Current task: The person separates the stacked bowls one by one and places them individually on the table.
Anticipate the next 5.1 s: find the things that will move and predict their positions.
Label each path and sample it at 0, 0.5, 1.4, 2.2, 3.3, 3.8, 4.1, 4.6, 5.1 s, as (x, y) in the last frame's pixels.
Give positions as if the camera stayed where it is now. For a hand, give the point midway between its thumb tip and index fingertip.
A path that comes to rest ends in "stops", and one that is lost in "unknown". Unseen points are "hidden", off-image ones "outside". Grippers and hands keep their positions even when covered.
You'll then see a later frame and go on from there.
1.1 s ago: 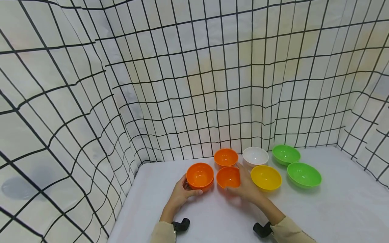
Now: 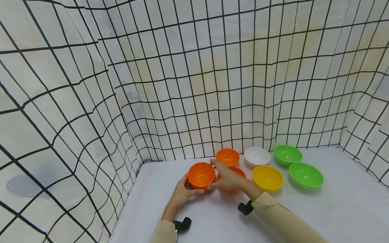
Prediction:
orange plastic bowl: (201, 175) (201, 175) (201, 175) (206, 167) (208, 168) (206, 173) (204, 175) (200, 182) (198, 183)
orange plastic bowl: (202, 188) (201, 188) (198, 188) (198, 183) (192, 172) (194, 163) (195, 162) stops
left hand: (192, 178) (192, 178) (192, 178) (191, 178) (187, 171) (183, 166) (183, 165) (181, 163) (182, 162)
right hand: (201, 172) (197, 173) (196, 173) (200, 166) (202, 167) (200, 172) (199, 174) (196, 180) (196, 182)

